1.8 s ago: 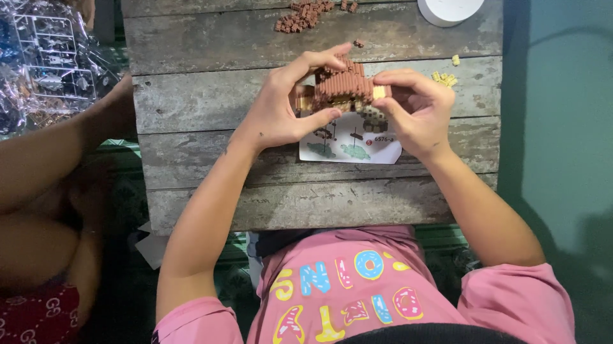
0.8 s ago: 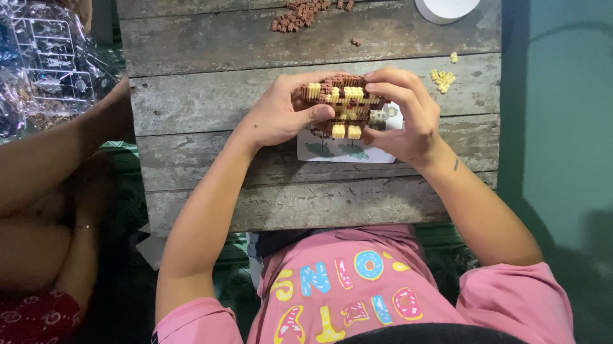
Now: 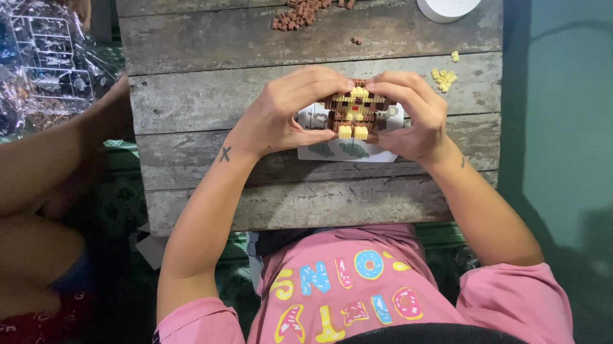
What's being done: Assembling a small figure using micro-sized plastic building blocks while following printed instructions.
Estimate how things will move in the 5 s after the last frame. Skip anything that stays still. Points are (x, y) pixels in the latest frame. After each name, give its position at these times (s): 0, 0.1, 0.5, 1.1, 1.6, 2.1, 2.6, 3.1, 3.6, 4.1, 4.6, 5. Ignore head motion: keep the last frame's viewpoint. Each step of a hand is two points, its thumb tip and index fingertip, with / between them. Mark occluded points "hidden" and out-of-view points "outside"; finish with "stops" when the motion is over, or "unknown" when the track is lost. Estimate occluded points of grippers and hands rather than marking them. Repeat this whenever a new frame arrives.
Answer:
left hand: (343, 131)/(350, 89) (344, 132)/(351, 90) (345, 130)/(353, 91) (342, 111)/(354, 93) (347, 107)/(350, 98) (344, 109)/(348, 90) (348, 102)/(356, 79) (348, 100)/(353, 82) (349, 100)/(354, 81) (341, 100)/(350, 83) (348, 104)/(350, 90) (343, 120)/(348, 84)
right hand: (358, 133)/(373, 86) (357, 133)/(373, 86) (352, 137)/(367, 89) (347, 123)/(355, 90) (345, 123)/(355, 92) (348, 122)/(358, 78) (343, 115)/(359, 79) (341, 117)/(356, 82) (347, 114)/(363, 79) (344, 114)/(361, 78) (341, 119)/(356, 82) (347, 116)/(367, 84)

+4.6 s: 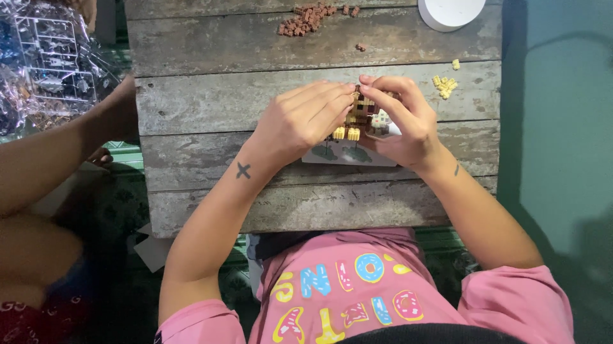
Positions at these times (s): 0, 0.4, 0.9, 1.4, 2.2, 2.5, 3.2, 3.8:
left hand: (353, 108)/(355, 95) (348, 124)/(353, 89) (341, 134)/(359, 91) (340, 136)/(360, 94) (341, 139)/(358, 99) (343, 141)/(359, 101) (343, 139)/(358, 98) (345, 136)/(359, 96)
right hand: (345, 123)/(361, 87) (351, 120)/(371, 90) (347, 128)/(367, 95) (346, 129)/(364, 100) (367, 114)/(362, 99) (368, 112)/(359, 101) (372, 107)/(367, 92) (373, 103)/(370, 100)

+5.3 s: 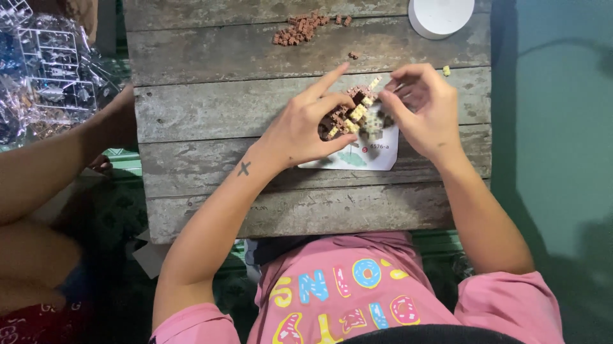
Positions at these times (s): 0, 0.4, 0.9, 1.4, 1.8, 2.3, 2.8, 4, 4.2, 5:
brown and yellow block monkey figure: (349, 112) (358, 106) (362, 105) (358, 102) (357, 100) (354, 98) (348, 101) (348, 98) (348, 97) (284, 64)
left hand: (355, 137)/(352, 108) (363, 131)/(361, 75) (361, 127)/(367, 77) (357, 123)/(358, 73) (358, 117)/(360, 73) (361, 109)/(364, 72) (358, 116)/(351, 63) (359, 120)/(349, 63) (361, 119)/(351, 62) (291, 78)/(284, 46)
right hand: (382, 92)/(392, 76) (376, 99)/(380, 81) (374, 108)/(379, 80) (370, 105)/(376, 76) (367, 107)/(375, 75) (367, 105)/(375, 74) (362, 109)/(366, 75) (361, 110)/(365, 79) (362, 109)/(367, 80) (358, 65)/(355, 46)

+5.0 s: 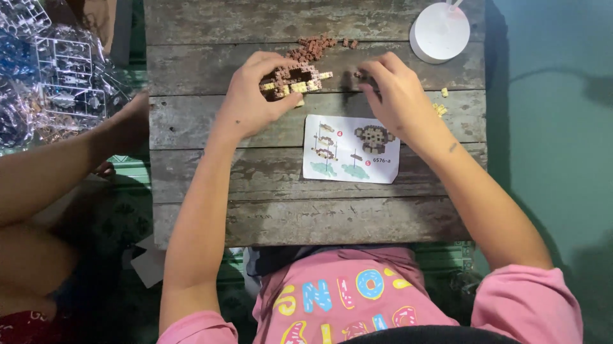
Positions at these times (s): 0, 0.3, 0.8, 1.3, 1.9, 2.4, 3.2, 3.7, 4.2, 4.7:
brown and yellow block monkey figure: (295, 81) (293, 77) (256, 69) (242, 54) stops
small brown brick: (358, 75) (356, 73) hidden hidden (373, 67) stops
small yellow brick: (444, 92) (444, 92) (444, 92) (444, 92) (444, 92) (435, 88) hidden hidden (339, 143) (338, 144)
left hand: (302, 94)/(297, 65) (293, 94)/(292, 50) (252, 85)/(251, 45) (241, 68)/(216, 16) (314, 149)/(317, 137) (358, 116)/(368, 111) (346, 96)/(347, 93) (332, 144)/(332, 142) stops
right hand: (364, 85)/(361, 67) (365, 72)/(364, 69) (376, 74)/(366, 66) (379, 72)/(375, 67) (379, 156)/(376, 149) (453, 94)/(438, 86) (387, 139)/(392, 135) (358, 147)/(355, 147) (347, 145)/(345, 147) (347, 147)/(344, 146)

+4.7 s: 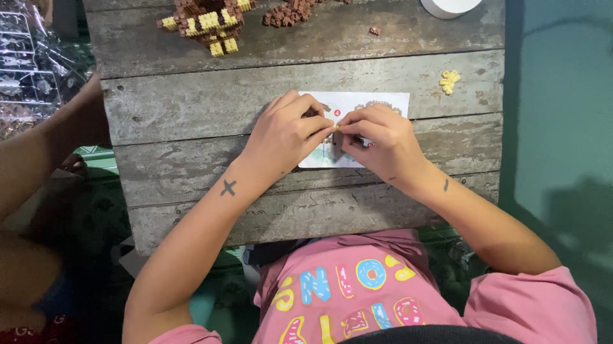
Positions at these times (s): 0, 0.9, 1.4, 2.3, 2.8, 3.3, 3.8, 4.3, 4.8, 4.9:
small yellow brick: (335, 127) (328, 122) (320, 120) (325, 128) (324, 129) (325, 128) (327, 129) (329, 131) stops
small yellow brick: hidden (442, 79) hidden hidden (330, 129) (330, 128) (333, 130) (337, 131) stops
left hand: (327, 126)/(326, 129) (321, 123)/(320, 120) (306, 121)/(307, 118) (315, 130)/(315, 130) (315, 130)/(315, 132) (316, 130)/(315, 132) (316, 132)/(315, 132) (324, 136)/(323, 131) (321, 137)/(320, 136) (321, 136)/(320, 136)
right hand: (346, 130)/(342, 129) (452, 72)/(441, 69) (382, 112)/(379, 110) (341, 128)/(341, 130) (337, 128)/(337, 132) (335, 129)/(335, 129) (338, 130)/(341, 132) (389, 125)/(370, 118) (350, 133)/(349, 136) (350, 133)/(348, 136)

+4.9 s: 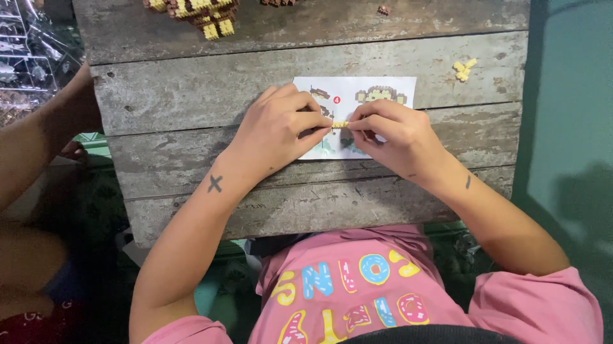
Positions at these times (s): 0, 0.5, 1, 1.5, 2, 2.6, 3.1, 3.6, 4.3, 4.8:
small brown brick: (383, 10) (383, 10) (385, 18) (387, 27) (359, 95) (343, 114) (319, 115) (315, 114) hidden hidden
small yellow brick: (336, 124) (336, 124) (309, 84) (306, 83) (324, 113) (317, 125) (321, 129) (321, 129) (318, 130) (319, 141)
small yellow brick: (345, 124) (343, 124) (321, 86) (322, 87) (335, 122) (326, 138) (330, 141) (329, 141) (327, 141) (328, 151)
left hand: (324, 127)/(323, 127) (323, 128)/(323, 127) (299, 88)/(299, 84) (302, 84)/(304, 77) (318, 113)/(321, 101) (311, 124)/(308, 118) (307, 124)/(308, 122) (308, 122)/(308, 120) (312, 129)/(307, 124) (315, 168)/(316, 141)
right hand: (355, 125)/(353, 127) (355, 126)/(353, 127) (396, 16)/(389, 9) (394, 28)/(387, 27) (359, 96)/(360, 93) (354, 117)/(351, 115) (332, 119)/(329, 119) (330, 118)/(326, 118) (331, 15)/(316, 9) (321, 13)/(318, 3)

